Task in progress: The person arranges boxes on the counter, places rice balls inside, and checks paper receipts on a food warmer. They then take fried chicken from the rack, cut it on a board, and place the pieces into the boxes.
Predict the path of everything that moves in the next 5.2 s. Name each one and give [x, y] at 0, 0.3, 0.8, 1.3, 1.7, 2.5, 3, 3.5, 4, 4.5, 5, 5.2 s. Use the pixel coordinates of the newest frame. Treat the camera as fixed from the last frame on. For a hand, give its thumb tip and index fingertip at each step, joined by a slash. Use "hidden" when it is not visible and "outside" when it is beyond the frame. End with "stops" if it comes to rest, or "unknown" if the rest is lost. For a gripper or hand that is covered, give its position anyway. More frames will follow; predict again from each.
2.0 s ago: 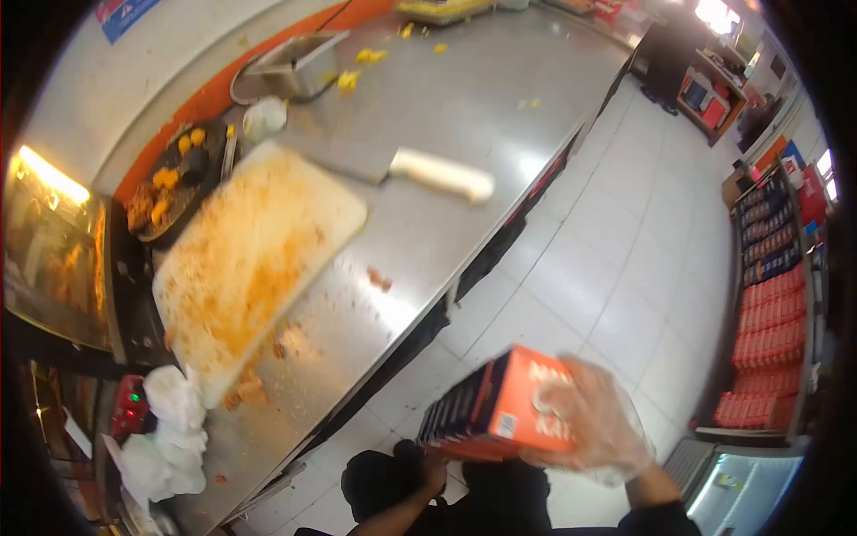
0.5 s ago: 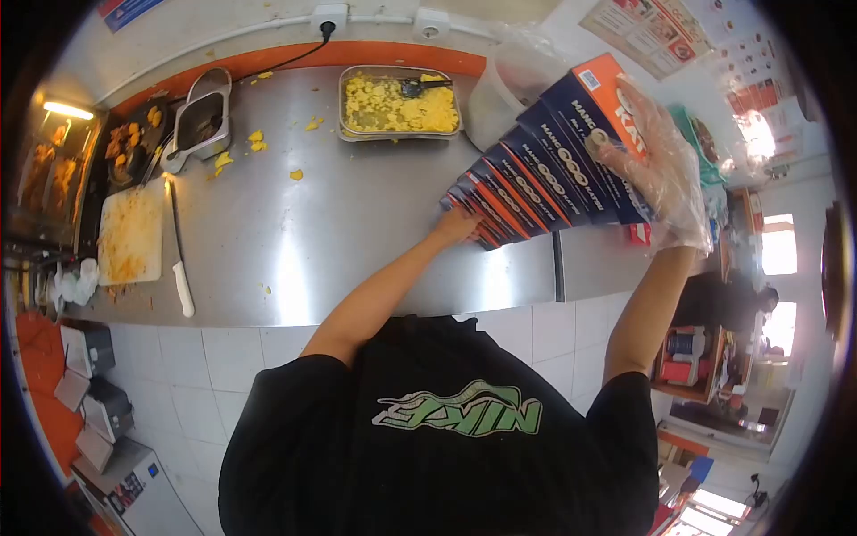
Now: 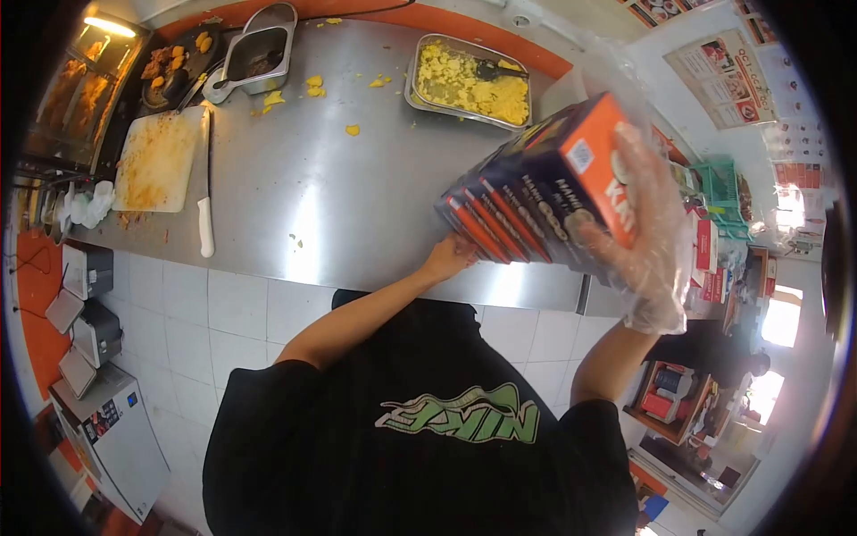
orange and blue takeaway box: [605, 181] [622, 165] [463, 172] [422, 170] [368, 154] [245, 157] [267, 148] [290, 95] [191, 140] [452, 254] [442, 260] [442, 260]
orange and blue takeaway box: hidden hidden hidden hidden hidden [261, 229] [270, 211] stops
orange and blue takeaway box: hidden hidden hidden hidden hidden hidden [252, 175] [258, 107] [206, 136] stops
left hand: [472, 244]/[463, 240] [499, 224]/[492, 223] [420, 249]/[417, 248] [384, 257]/[379, 255] [349, 209]/[338, 210] [228, 221]/[235, 227] [221, 187]/[237, 186] [267, 119]/[263, 122] [198, 176]/[198, 161] [360, 233]/[336, 182] [417, 232]/[394, 202] [575, 209]/[590, 188]
right hand: [590, 220]/[628, 140] [609, 217]/[642, 137] [511, 246]/[516, 139] [470, 249]/[478, 145] [326, 211]/[344, 123] [210, 188]/[229, 118] [261, 135]/[280, 131] [265, 86]/[281, 81] [190, 140]/[221, 83] [458, 262]/[478, 222] [556, 214]/[566, 233] [569, 218]/[575, 227]

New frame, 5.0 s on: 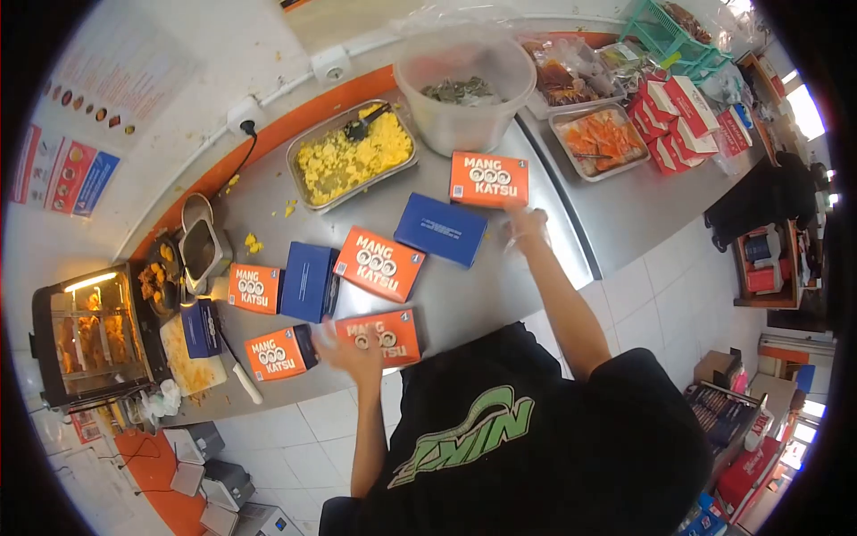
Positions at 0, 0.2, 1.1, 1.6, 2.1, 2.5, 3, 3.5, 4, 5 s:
orange and blue takeaway box: [489, 180] [502, 181] [521, 178] [507, 150] stops
orange and blue takeaway box: [441, 229] [441, 229] [441, 229] [502, 257] [550, 261] [530, 218] [534, 199] [553, 215] [547, 236] [536, 216]
orange and blue takeaway box: [379, 264] [379, 264] [379, 264] [379, 264] [379, 264] [379, 264] [379, 264] [379, 264] [379, 264] [449, 264]
left hand: [362, 326]/[321, 321] [499, 200]/[498, 168] [462, 225]/[463, 173] [511, 293]/[511, 226] [530, 297]/[553, 251] [517, 198]/[497, 181] [560, 257]/[535, 184] [539, 242]/[522, 218] [531, 269]/[536, 216] [429, 311]/[411, 243]
right hand: [507, 204]/[536, 210] [521, 199]/[539, 199] [546, 196]/[556, 184] [511, 273]/[540, 263] [544, 277]/[573, 258] [601, 237]/[596, 215] [549, 243]/[559, 214] [569, 256]/[576, 241] [545, 267]/[569, 251] [436, 301]/[463, 270]

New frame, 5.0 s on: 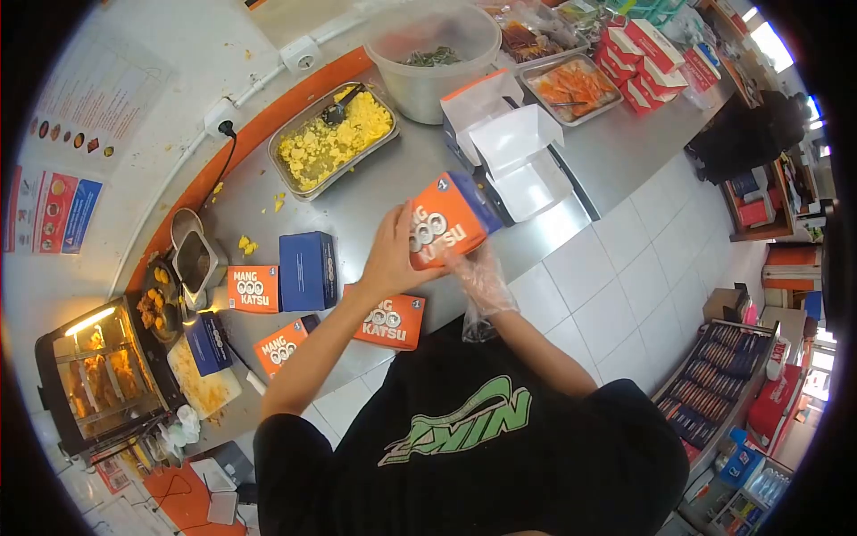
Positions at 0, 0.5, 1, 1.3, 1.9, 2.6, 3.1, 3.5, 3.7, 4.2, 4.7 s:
orange and blue takeaway box: [388, 319] [388, 319] [384, 319] [395, 265] [450, 266] [464, 222] stops
orange and blue takeaway box: [449, 220] [415, 217] [429, 177] stops
orange and blue takeaway box: [307, 271] [307, 271] [307, 271] [307, 271] [307, 271] [317, 262] [330, 244] [388, 250] [378, 262] [371, 314] [354, 257]
left hand: [438, 267]/[408, 200] [370, 224]/[385, 203] [381, 346]/[377, 292] [413, 309]/[372, 263] [395, 271]/[412, 265] [312, 275]/[282, 272] [285, 257]/[269, 237] [372, 252]/[345, 230] [375, 282]/[357, 259] [369, 327]/[352, 283] [285, 309]/[280, 287]
right hand: [444, 253]/[464, 221] [467, 237]/[464, 213] [443, 196]/[446, 202] [452, 255]/[475, 240] [507, 275]/[498, 257] [402, 326]/[421, 293] [372, 268]/[386, 256] [398, 284]/[411, 274] [389, 280]/[403, 265] [366, 323]/[397, 301] [387, 289]/[385, 279]

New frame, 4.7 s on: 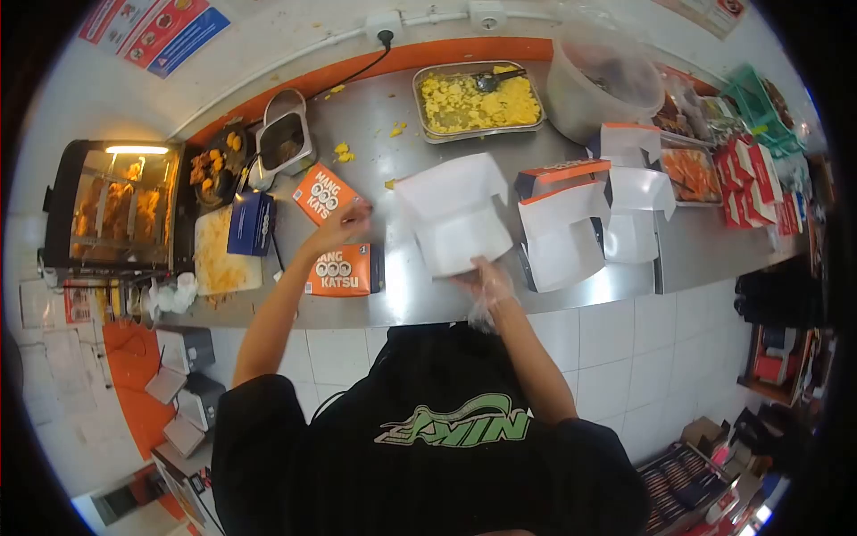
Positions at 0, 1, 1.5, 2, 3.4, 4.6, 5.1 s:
orange and blue takeaway box: [455, 214] [465, 198] stops
orange and blue takeaway box: [341, 269] [391, 309] [476, 271] stops
orange and blue takeaway box: [328, 197] [328, 197] [332, 195] [381, 246] [370, 234] [354, 212] [354, 212]
orange and blue takeaway box: [250, 224] [250, 224] [250, 224] [250, 224] [240, 228] [230, 398] hidden
left hand: [372, 227]/[369, 205] [360, 266]/[388, 271] [308, 229]/[344, 188] [372, 297]/[351, 246] [263, 248]/[233, 221] [219, 406]/[230, 396] [221, 394]/[223, 389]
right hand: [471, 258]/[469, 249] [443, 338]/[456, 309] [497, 306]/[531, 307] [366, 277]/[394, 262] [369, 272]/[375, 260] [223, 397]/[239, 393] [275, 317]/[288, 313]

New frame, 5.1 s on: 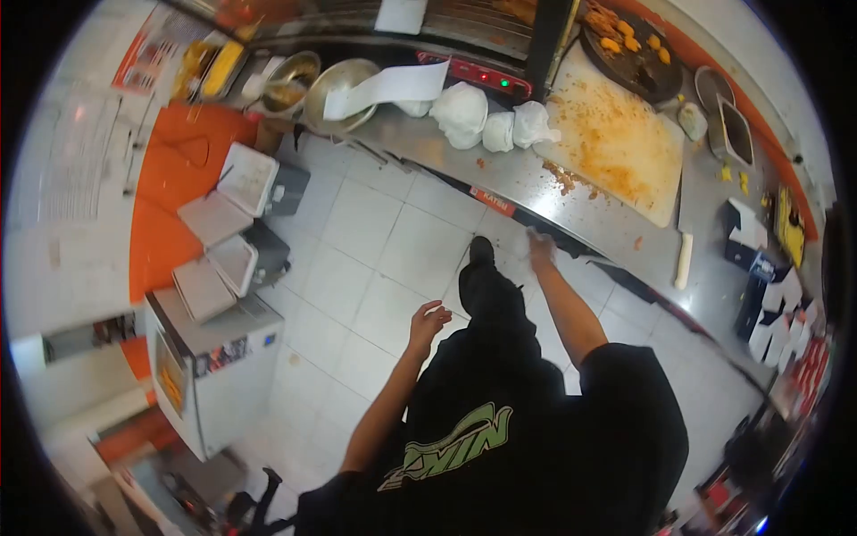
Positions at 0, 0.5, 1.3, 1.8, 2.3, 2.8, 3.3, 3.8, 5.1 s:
white wrapped rice ball: [533, 123] [529, 122] [543, 174] [549, 194] [634, 223] [809, 277] [802, 324] hidden hidden
white wrapped rice ball: [692, 121] [692, 121] [692, 121] [700, 125] [783, 261] [786, 357] [780, 361] hidden hidden
white wrapped rice ball: [498, 131] [498, 131] [498, 131] [498, 131] [498, 131] hidden hidden hidden [600, 184]
white wrapped rice ball: [462, 111] [462, 111] [462, 111] [462, 111] [462, 111] hidden hidden hidden [521, 168]
left hand: [441, 311]/[440, 302] [450, 215]/[456, 208] [541, 179]/[548, 178] [549, 182]/[546, 179] [637, 212]/[629, 206] [813, 273]/[806, 264] [801, 327]/[796, 318] [809, 309]/[809, 304] [548, 186]/[529, 191]
right hand: [531, 231]/[544, 235] [519, 110]/[538, 101] [539, 183]/[569, 171] [693, 114]/[700, 115] [774, 264]/[789, 256] [789, 348]/[787, 363] [781, 351]/[777, 364] [787, 364]/[788, 367] [631, 181]/[605, 165]

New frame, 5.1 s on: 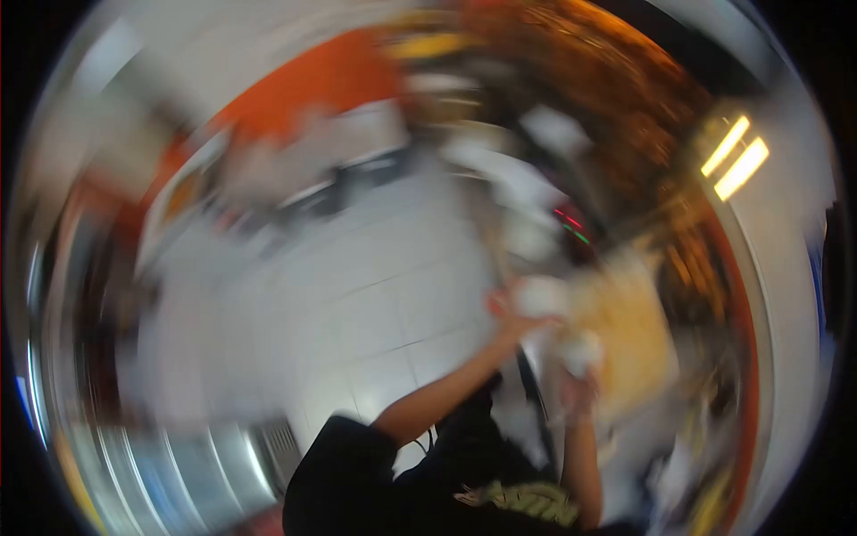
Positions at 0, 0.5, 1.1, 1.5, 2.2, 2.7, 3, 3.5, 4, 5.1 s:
white wrapped rice ball: [580, 354] outside outside outside hidden hidden hidden hidden hidden hidden
white wrapped rice ball: [540, 299] [623, 514] outside hidden outside hidden hidden hidden hidden outside
white wrapped rice ball: hidden [542, 248] [542, 248] [542, 248] [542, 248] [542, 248] [539, 228] [599, 415] outside outside
white wrapped rice ball: hidden hidden hidden hidden hidden hidden hidden [555, 230] [522, 226] outside
left hand: [545, 324]/[531, 317] [626, 502]/[634, 499] outside outside outside [577, 319]/[566, 300] [550, 249]/[527, 224] [574, 305]/[566, 270] [515, 220]/[535, 220] outside
right hand: [601, 368]/[595, 346] outside outside unknown

